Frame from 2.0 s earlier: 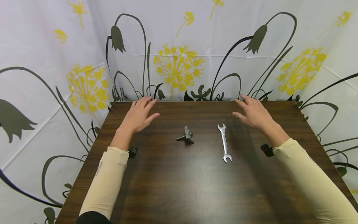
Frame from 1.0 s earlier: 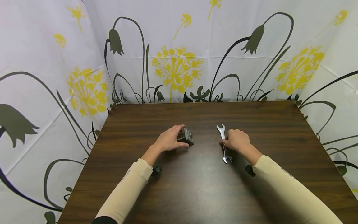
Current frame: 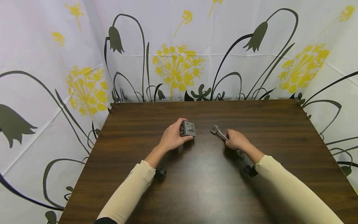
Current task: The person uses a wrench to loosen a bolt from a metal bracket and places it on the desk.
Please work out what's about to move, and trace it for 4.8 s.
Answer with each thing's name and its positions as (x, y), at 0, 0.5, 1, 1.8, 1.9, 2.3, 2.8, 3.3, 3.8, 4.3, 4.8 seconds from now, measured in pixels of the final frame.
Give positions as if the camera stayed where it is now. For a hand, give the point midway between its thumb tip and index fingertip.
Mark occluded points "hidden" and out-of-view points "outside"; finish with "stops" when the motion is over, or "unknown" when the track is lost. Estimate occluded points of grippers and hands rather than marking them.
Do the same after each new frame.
square metal bracket with bolt: (189, 129) (188, 119) (187, 117) (187, 116) (188, 115) (187, 116) (188, 119) (191, 122) (189, 119) (188, 116) (187, 115)
silver open-ended wrench: (228, 141) (209, 134) (202, 137) (198, 138) (199, 137) (204, 131) (207, 118) (204, 109) (209, 112) (201, 133) (189, 140)
left hand: (183, 129) (181, 120) (181, 118) (180, 116) (181, 116) (181, 117) (181, 120) (184, 123) (182, 120) (181, 118) (178, 116)
right hand: (219, 140) (199, 132) (192, 133) (185, 134) (187, 133) (192, 130) (196, 119) (194, 112) (198, 113) (190, 127) (179, 133)

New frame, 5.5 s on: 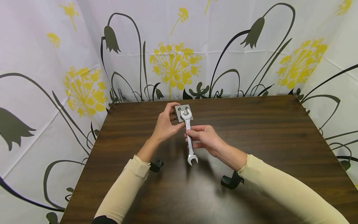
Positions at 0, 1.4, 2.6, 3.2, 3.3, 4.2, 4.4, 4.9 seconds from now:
silver open-ended wrench: (189, 136) (202, 119) (196, 102) (200, 98) (203, 97) (186, 137) (182, 137) (183, 137)
right hand: (179, 131) (190, 120) (187, 103) (193, 100) (194, 101) (177, 132) (174, 132) (174, 131)

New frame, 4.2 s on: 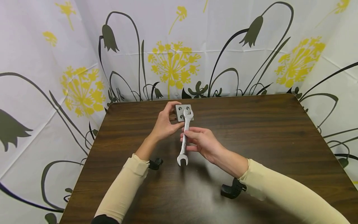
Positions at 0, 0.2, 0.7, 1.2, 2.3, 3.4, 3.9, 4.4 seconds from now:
silver open-ended wrench: (185, 136) (182, 136) (182, 136) (194, 134) (203, 108) (193, 96) (204, 95) (194, 129)
right hand: (176, 131) (173, 131) (173, 131) (182, 134) (194, 110) (184, 98) (195, 97) (183, 123)

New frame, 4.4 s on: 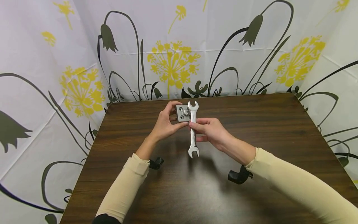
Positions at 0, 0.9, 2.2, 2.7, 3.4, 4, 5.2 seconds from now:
silver open-ended wrench: (194, 129) (184, 136) (203, 110) (198, 102) (198, 122) (181, 137) (176, 135)
right hand: (182, 123) (174, 131) (194, 111) (193, 103) (187, 117) (173, 130) (169, 126)

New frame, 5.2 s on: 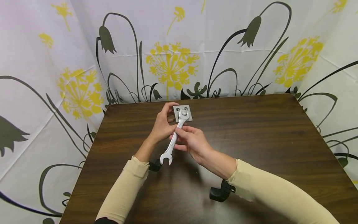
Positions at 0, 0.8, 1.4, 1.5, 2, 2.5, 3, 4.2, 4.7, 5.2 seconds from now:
silver open-ended wrench: (175, 136) (187, 138) (195, 135) (197, 132) (202, 111) (195, 100) (190, 97) (182, 137) (185, 135) (194, 134)
left hand: (174, 115) (175, 115) (176, 115) (175, 115) (176, 116) (179, 118) (181, 119) (174, 114) stops
right hand: (168, 128) (177, 131) (182, 130) (185, 130) (192, 112) (188, 102) (184, 98) (173, 129) (175, 129) (182, 133)

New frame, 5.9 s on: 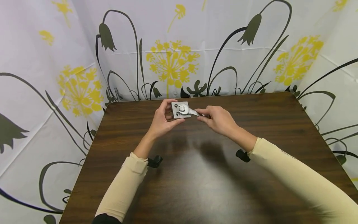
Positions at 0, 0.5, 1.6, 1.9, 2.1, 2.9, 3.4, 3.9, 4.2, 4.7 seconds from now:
silver open-ended wrench: (202, 116) (204, 106) (194, 92) (202, 93) (205, 99) (183, 134) (182, 132) (195, 131) (202, 122) (204, 110)
right hand: (189, 115) (195, 108) (187, 90) (197, 94) (196, 103) (173, 132) (172, 129) (183, 130) (191, 123) (195, 111)

